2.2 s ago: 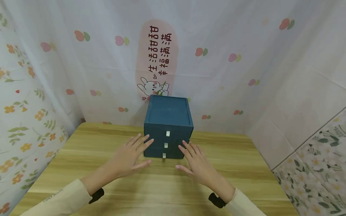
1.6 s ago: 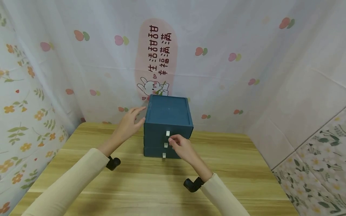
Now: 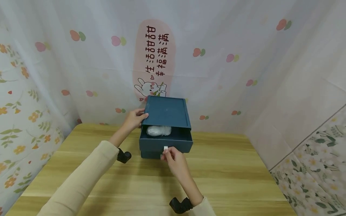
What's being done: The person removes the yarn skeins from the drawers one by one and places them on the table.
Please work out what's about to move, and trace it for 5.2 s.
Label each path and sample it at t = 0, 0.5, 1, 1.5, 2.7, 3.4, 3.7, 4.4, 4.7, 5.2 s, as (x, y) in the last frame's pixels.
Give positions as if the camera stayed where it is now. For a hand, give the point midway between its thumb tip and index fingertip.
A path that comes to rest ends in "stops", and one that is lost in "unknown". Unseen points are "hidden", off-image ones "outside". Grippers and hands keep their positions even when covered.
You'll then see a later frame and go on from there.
blue plastic drawer with white tab: (166, 139) (166, 146) (165, 153) stops
white yarn skein: (159, 130) (159, 130) (159, 130) (159, 130) (159, 130) (158, 156) (158, 156) (163, 153) (172, 142) (200, 134)
right hand: (165, 152) (164, 165) (162, 176) (164, 179) (168, 145) (163, 153) (162, 157) (168, 151) (178, 142) (208, 136)

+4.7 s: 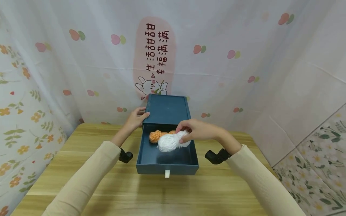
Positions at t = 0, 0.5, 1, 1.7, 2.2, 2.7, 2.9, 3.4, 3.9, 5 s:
white yarn skein: (173, 141) (201, 132) (211, 141) (205, 157) (204, 157) stops
right hand: (180, 140) (209, 133) (218, 146) (211, 160) (208, 161) (207, 160) (206, 160) (210, 150) (208, 128) (164, 135)

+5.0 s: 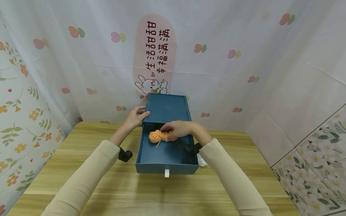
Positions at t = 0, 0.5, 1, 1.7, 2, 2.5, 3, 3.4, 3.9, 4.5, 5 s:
orange yarn skein: (163, 136) (163, 138) (164, 138) (182, 127) (202, 124) (218, 139) (213, 151) (212, 154) stops
right hand: (164, 135) (165, 139) (167, 140) (186, 130) (206, 128) (221, 142) (217, 154) (215, 157) (215, 158) (219, 155) (220, 146)

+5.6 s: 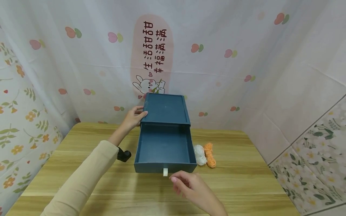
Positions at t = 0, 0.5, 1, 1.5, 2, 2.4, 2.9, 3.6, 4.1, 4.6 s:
blue plastic drawer with white tab: (165, 152) (165, 152) (165, 150) (164, 146) (164, 139) (165, 134) (165, 129) stops
right hand: (172, 182) (166, 177) (165, 175) (165, 168) (165, 154) (166, 143) (165, 136) (168, 142) (164, 145) (163, 147)

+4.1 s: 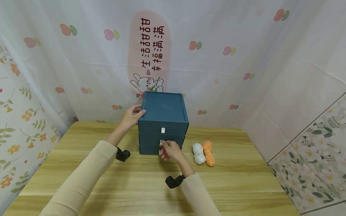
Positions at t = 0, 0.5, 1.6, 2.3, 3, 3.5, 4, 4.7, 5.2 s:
blue plastic drawer with white tab: (162, 141) (162, 141) (161, 150) (161, 157) (160, 163) stops
right hand: (162, 144) (162, 146) (162, 167) (161, 181) (160, 194) (159, 192) (158, 193) (170, 151) (163, 146)

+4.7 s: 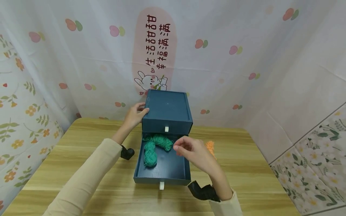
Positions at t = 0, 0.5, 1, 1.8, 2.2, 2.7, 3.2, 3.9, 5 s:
green yarn skein: (162, 142) (162, 142) (162, 141) (161, 144) (168, 145) (208, 140) (226, 149) (220, 155) (223, 155)
right hand: (175, 150) (166, 145) (165, 143) (167, 146) (174, 150) (212, 147) (229, 157) (222, 162) (178, 142)

